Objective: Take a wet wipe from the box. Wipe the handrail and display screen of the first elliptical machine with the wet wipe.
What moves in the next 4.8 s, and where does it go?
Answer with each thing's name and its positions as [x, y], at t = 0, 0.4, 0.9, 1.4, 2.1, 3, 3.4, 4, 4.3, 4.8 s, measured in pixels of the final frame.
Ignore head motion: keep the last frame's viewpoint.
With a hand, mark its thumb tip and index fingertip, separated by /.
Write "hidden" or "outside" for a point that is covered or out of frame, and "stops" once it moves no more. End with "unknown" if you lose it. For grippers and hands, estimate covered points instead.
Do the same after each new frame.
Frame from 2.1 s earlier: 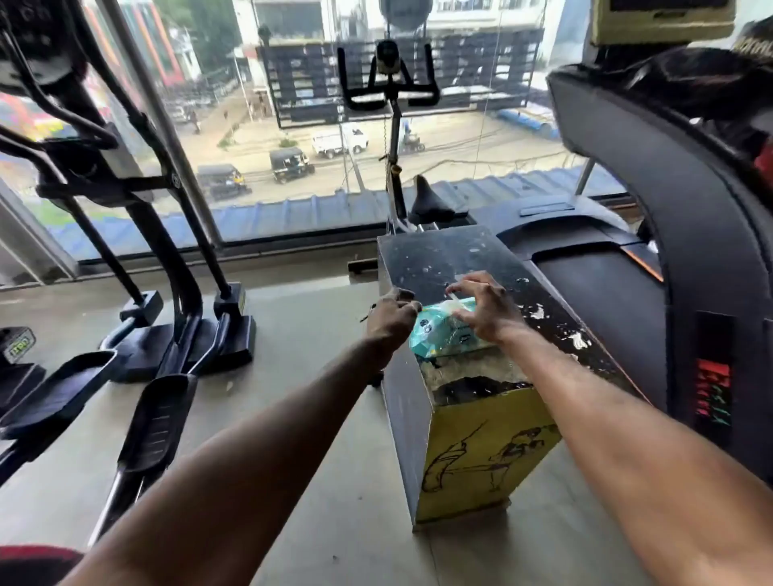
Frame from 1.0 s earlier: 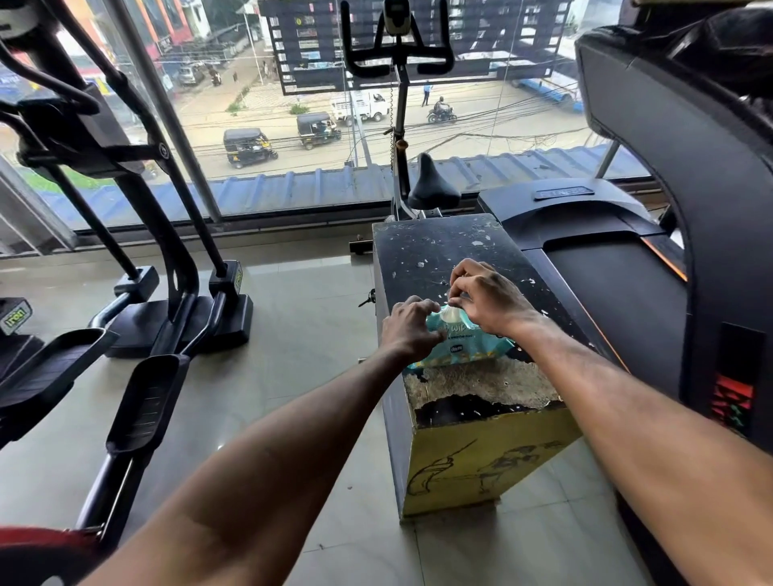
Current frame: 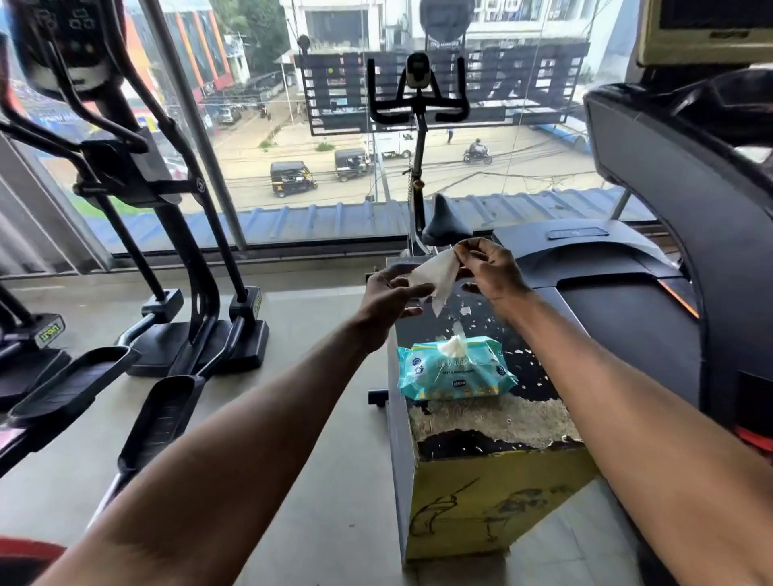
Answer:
white wet wipe: [437, 275] [338, 254] [141, 223] [81, 177] [96, 113] [84, 89] [88, 95] [101, 96] [99, 72] outside
left hand: [428, 290]/[422, 274] [307, 235]/[304, 235] [119, 175]/[107, 180] [41, 144]/[57, 151] [55, 114]/[70, 93] [60, 97]/[61, 84] [67, 86]/[67, 85] [92, 86]/[93, 84] [81, 62]/[84, 52] [87, 1]/outside
right hand: [456, 247]/[454, 250] [346, 224]/[342, 228] [152, 204]/[151, 207] [72, 154]/[86, 160] [121, 109]/[109, 98] [115, 83]/[103, 73] [109, 89]/[113, 84] [98, 76]/[97, 70] [99, 62]/[106, 59] [85, 9]/outside

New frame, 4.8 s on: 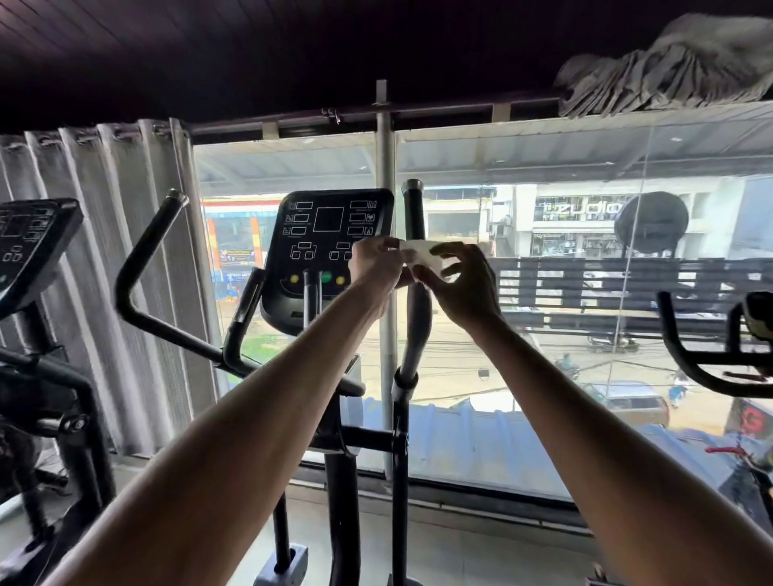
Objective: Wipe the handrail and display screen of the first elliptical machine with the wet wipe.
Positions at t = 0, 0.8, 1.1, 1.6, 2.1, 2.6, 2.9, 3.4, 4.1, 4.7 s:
white wet wipe: [420, 255] [414, 198] [413, 197] [415, 191] [408, 198] [415, 201] [413, 202] [409, 203] [397, 223] [411, 221]
left hand: [420, 257]/[410, 250] [426, 257]/[412, 258] [426, 243]/[416, 254] [425, 246]/[419, 250] [428, 252]/[423, 260] [428, 253]/[425, 256] [428, 252]/[423, 258] [427, 253]/[422, 254] [433, 270]/[429, 276] [436, 279]/[427, 281]
right hand: [417, 268]/[433, 253] [415, 211]/[416, 205] [418, 209]/[417, 201] [416, 205]/[411, 204] [416, 203]/[412, 202] [415, 209]/[415, 213] [423, 210]/[429, 218] [414, 208]/[409, 205] [402, 223]/[400, 226] [419, 228]/[414, 224]

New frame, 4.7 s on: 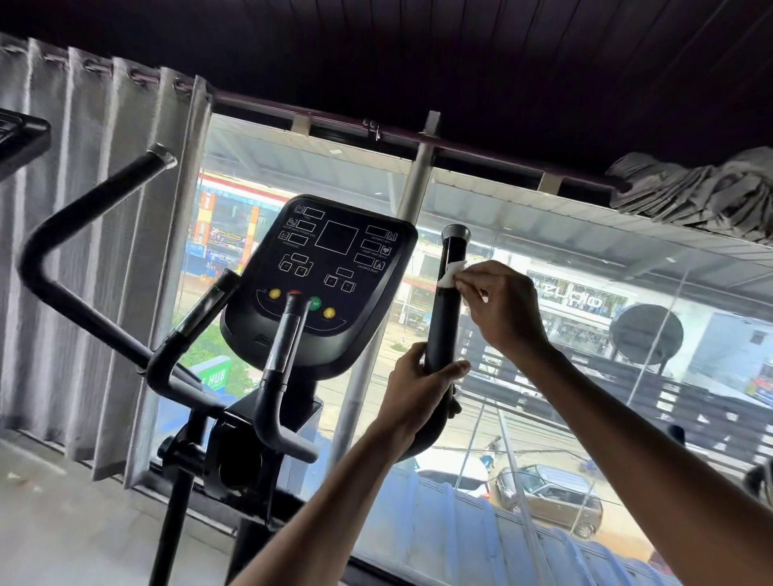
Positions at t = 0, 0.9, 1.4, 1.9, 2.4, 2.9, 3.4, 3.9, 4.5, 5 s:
white wet wipe: [451, 275] [457, 296] [460, 307] [456, 294] [437, 304] [460, 328] [461, 286] [471, 294] [448, 332] [443, 322]
left hand: [465, 364]/[450, 361] [457, 386]/[444, 399] [455, 388]/[444, 402] [452, 393]/[443, 406] [437, 394]/[449, 419] [432, 376]/[438, 388] [438, 377]/[436, 383] [428, 323]/[432, 334] [448, 289]/[452, 303] [450, 290]/[450, 299]
right hand: [459, 288]/[453, 282] [462, 307]/[461, 304] [464, 306]/[458, 302] [454, 312]/[449, 311] [445, 319]/[438, 324] [464, 327]/[459, 328] [459, 282]/[456, 280] [469, 303]/[465, 300] [440, 348]/[437, 349] [441, 349]/[433, 351]

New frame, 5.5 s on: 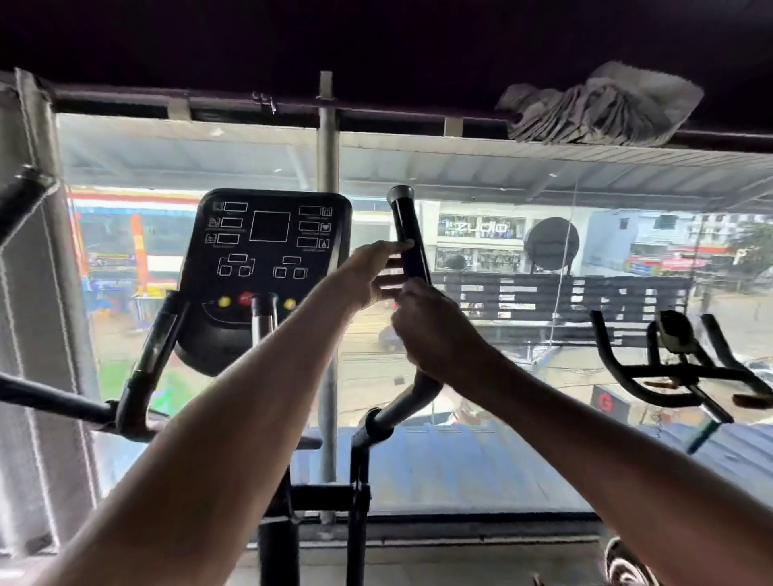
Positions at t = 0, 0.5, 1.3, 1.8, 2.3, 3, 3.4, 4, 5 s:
white wet wipe: [430, 302] [440, 324] [441, 333] [442, 338] [447, 355] [446, 376] [461, 367] [474, 366] [447, 360]
left hand: [414, 250]/[414, 258] [414, 250]/[415, 258] [411, 246]/[415, 253] [415, 246]/[417, 257] [415, 247]/[422, 263] [430, 255]/[421, 266] [491, 331]/[467, 315] [480, 352]/[468, 339] [451, 315]/[424, 304]
right hand: [410, 320]/[409, 333] [445, 334]/[441, 335] [423, 323]/[411, 321] [447, 352]/[444, 341] [451, 374]/[451, 360] [452, 388]/[447, 384] [469, 355]/[461, 353] [482, 366]/[485, 358] [454, 382]/[452, 366]

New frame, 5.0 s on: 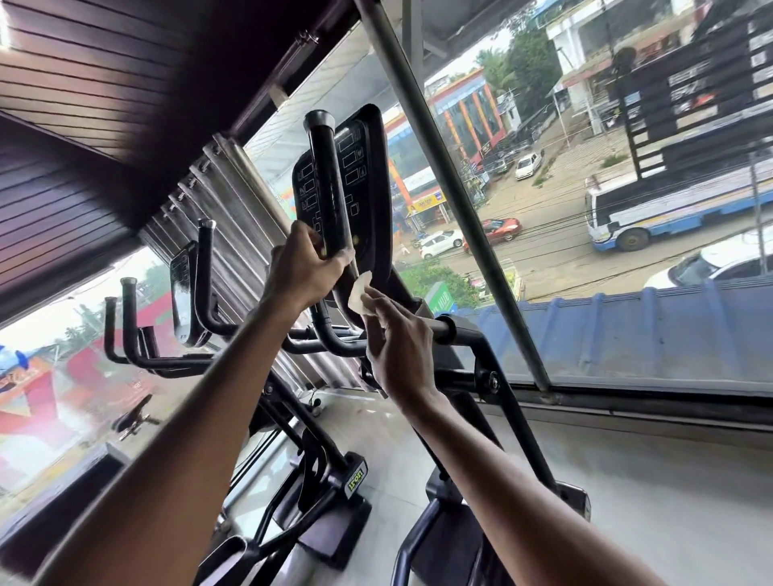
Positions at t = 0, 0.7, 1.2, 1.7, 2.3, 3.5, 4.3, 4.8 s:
white wet wipe: [360, 294] [379, 302] [377, 299] [393, 304] hidden hidden hidden [440, 329]
left hand: [354, 248]/[328, 246] [353, 245]/[352, 250] [353, 247]/[350, 249] [347, 250]/[346, 252] [346, 248]/[349, 261] [341, 248]/[350, 256] [351, 251]/[353, 265] [347, 268]/[362, 277]
right hand: [376, 311]/[370, 297] [377, 317]/[380, 304] [389, 320]/[387, 305] [408, 324]/[400, 307] [420, 323]/[406, 306] [439, 331]/[433, 316] [442, 332]/[439, 318] [432, 333]/[430, 331]

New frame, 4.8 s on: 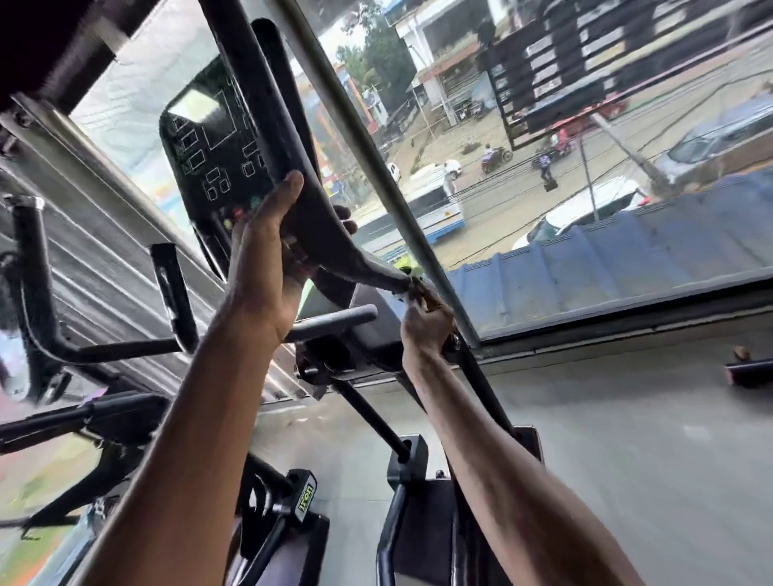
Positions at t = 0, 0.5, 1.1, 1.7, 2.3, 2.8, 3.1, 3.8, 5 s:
white wet wipe: [414, 277] [393, 297] [341, 248] [254, 258] [311, 280] [356, 272] [363, 274] [362, 263] [265, 268]
left hand: [303, 183]/[325, 200] [304, 184]/[321, 196] [306, 186]/[327, 197] [337, 279]/[353, 273] [391, 313]/[383, 281] [400, 315]/[391, 278] [404, 307]/[395, 277] [398, 307]/[394, 282] [362, 309]/[370, 262]
right hand: [405, 284]/[402, 281] [389, 288]/[392, 279] [335, 278]/[339, 255] [296, 283]/[259, 257] [327, 299]/[351, 308] [367, 298]/[376, 295] [374, 300]/[381, 294] [376, 293]/[379, 288] [254, 252]/[282, 261]

